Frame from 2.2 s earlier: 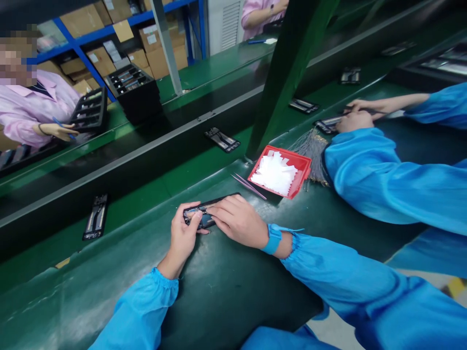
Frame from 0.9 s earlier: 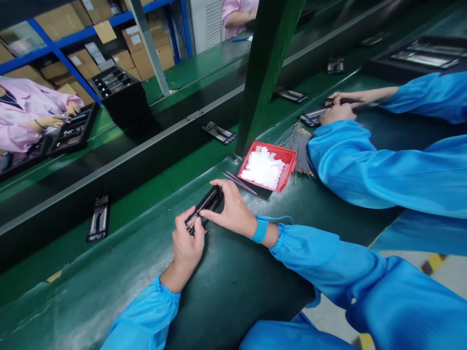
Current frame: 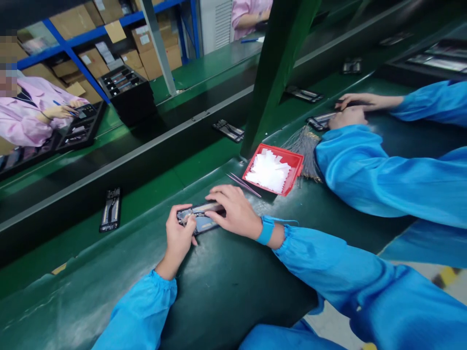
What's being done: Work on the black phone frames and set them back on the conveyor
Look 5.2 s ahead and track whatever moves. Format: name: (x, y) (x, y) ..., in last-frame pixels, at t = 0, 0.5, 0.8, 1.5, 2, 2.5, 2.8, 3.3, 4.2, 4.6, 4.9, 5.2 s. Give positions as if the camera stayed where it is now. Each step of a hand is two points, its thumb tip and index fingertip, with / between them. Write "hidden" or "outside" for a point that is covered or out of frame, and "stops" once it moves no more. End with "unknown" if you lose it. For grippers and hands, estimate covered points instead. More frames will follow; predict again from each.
black phone frame: (202, 217) (198, 224) (203, 234) (202, 234) (204, 234) (196, 213) (195, 213) (196, 209) (161, 157) stops
black phone frame: (110, 209) (110, 209) (110, 209) (110, 209) (110, 209) (110, 209) (110, 209) (110, 209) (110, 209) (110, 209) (110, 209) (140, 187)
left hand: (196, 214)/(190, 207) (198, 214)/(192, 202) (211, 220)/(204, 210) (206, 218)/(200, 210) (208, 219)/(201, 212) (189, 209)/(183, 197) (193, 210)/(183, 193) (197, 211)/(185, 193) unknown
right hand: (207, 213)/(205, 201) (208, 215)/(206, 206) (206, 216)/(207, 211) (207, 221)/(200, 209) (207, 220)/(205, 213) (208, 209)/(201, 209) (208, 209)/(201, 209) (210, 205)/(205, 204) (204, 208)/(200, 207) (204, 209)/(200, 210) (203, 210)/(200, 215) (203, 215)/(200, 219)

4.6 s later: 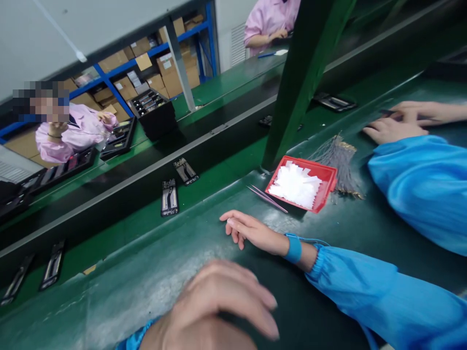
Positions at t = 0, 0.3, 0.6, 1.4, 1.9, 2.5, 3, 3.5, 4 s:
black phone frame: (169, 197) (169, 197) (166, 196) (220, 219) (213, 215) (208, 217) (218, 227) (226, 226) (227, 227)
white backing strip: hidden hidden hidden (242, 250) (229, 231) (283, 175) hidden hidden hidden
left hand: (249, 329)/(257, 306) (191, 201)/(175, 190) (175, 206)/(151, 188) (217, 226)/(213, 222) (213, 223)/(207, 215) (212, 220)/(205, 214) (216, 224)/(205, 207) (224, 228)/(215, 214) (227, 228)/(218, 214)
right hand: (226, 222)/(221, 222) (225, 222)/(221, 227) (225, 227)/(221, 231) (229, 233)/(236, 235) (231, 230)/(233, 234) (270, 185)/(261, 178) (244, 212)/(238, 210) (234, 224)/(224, 223) (232, 227)/(223, 226)

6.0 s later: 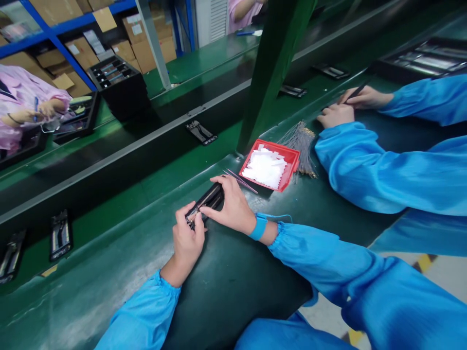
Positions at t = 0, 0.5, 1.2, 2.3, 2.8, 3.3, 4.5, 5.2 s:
black phone frame: (205, 205) (200, 203) (193, 226) (190, 232) (181, 223) (167, 193) (152, 164) (152, 164)
black phone frame: (60, 234) (60, 234) (60, 234) (60, 234) (60, 234) (60, 234) (185, 211) (184, 204)
left hand: (199, 215)/(192, 205) (188, 207)/(180, 202) (198, 210)/(190, 199) (206, 217)/(199, 208) (188, 208)/(182, 198) (168, 195)/(170, 188) (196, 211)/(194, 204) (191, 205)/(188, 197)
right hand: (201, 207)/(210, 181) (220, 195)/(207, 185) (204, 217)/(200, 203) (204, 218)/(197, 202) (200, 221)/(194, 206) (205, 209)/(202, 199) (208, 207)/(210, 204) (203, 219)/(199, 214)

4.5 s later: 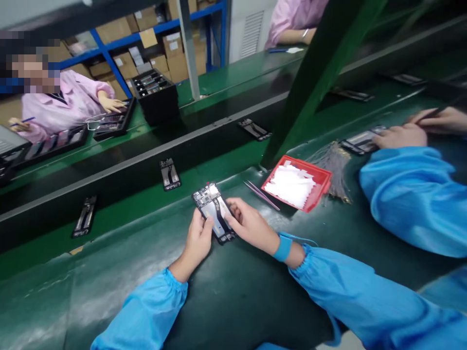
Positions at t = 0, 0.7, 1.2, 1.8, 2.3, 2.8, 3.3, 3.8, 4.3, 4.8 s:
black phone frame: (215, 213) (211, 209) (205, 207) (211, 211) (227, 214) (223, 216) (224, 216) (223, 216) (213, 205) (220, 208)
white backing strip: hidden (225, 236) (267, 184) hidden hidden hidden hidden hidden hidden hidden
left hand: (214, 217)/(212, 210) (210, 210)/(207, 202) (203, 207)/(198, 200) (202, 208)/(199, 202) (222, 220)/(213, 203) (219, 215)/(210, 202) (221, 218)/(214, 206) (220, 217)/(213, 207) (203, 204)/(197, 197) (212, 214)/(204, 206)
right hand: (227, 215)/(229, 212) (220, 226)/(217, 220) (280, 178)/(281, 180) (226, 225)/(217, 228) (229, 214)/(221, 213) (228, 216)/(222, 214) (227, 216)/(224, 216) (227, 216)/(223, 215) (239, 201)/(236, 186) (230, 205)/(237, 186)

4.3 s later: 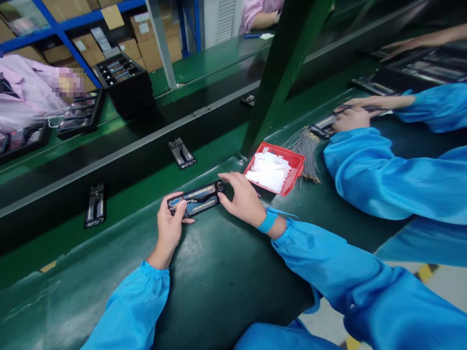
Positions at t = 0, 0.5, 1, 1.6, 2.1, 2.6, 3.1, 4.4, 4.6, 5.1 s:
black phone frame: (196, 200) (205, 202) (210, 205) (205, 206) (204, 208) (205, 230) (204, 231) (168, 166) stops
black phone frame: (95, 205) (95, 205) (95, 205) (95, 205) (95, 205) (95, 205) (95, 205) (95, 205) (122, 187) (198, 215)
left hand: (185, 201)/(179, 194) (195, 210)/(187, 202) (201, 216)/(193, 206) (196, 209)/(188, 202) (189, 203)/(184, 192) (212, 217)/(204, 205) (206, 215)/(201, 204) (151, 189)/(135, 181) (141, 195)/(123, 183) (195, 213)/(195, 210)
right hand: (221, 193)/(217, 178) (212, 198)/(217, 179) (204, 207)/(217, 183) (207, 206)/(209, 188) (214, 200)/(211, 199) (206, 214)/(206, 207) (208, 217)/(200, 203) (201, 211)/(199, 209) (200, 217)/(199, 216) (207, 216)/(207, 212)

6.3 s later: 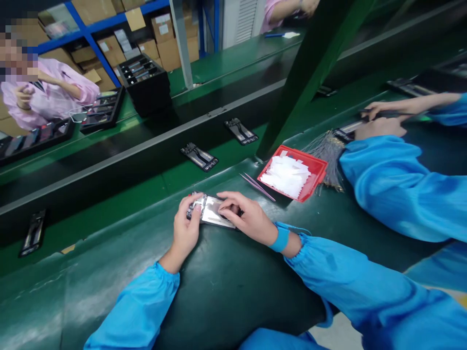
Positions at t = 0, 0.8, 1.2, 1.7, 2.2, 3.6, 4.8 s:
black phone frame: (215, 211) (222, 210) (221, 211) (220, 213) (221, 210) (229, 196) (222, 204)
left hand: (200, 205)/(201, 196) (209, 209)/(202, 195) (215, 213)/(202, 202) (217, 216)/(211, 203) (216, 215)/(210, 204) (200, 203)/(194, 195) (202, 206)/(196, 200)
right hand: (221, 209)/(217, 202) (219, 209)/(215, 207) (216, 215)/(213, 213) (220, 213)/(218, 213) (220, 214)/(215, 215) (229, 196)/(228, 180) (221, 204)/(224, 189)

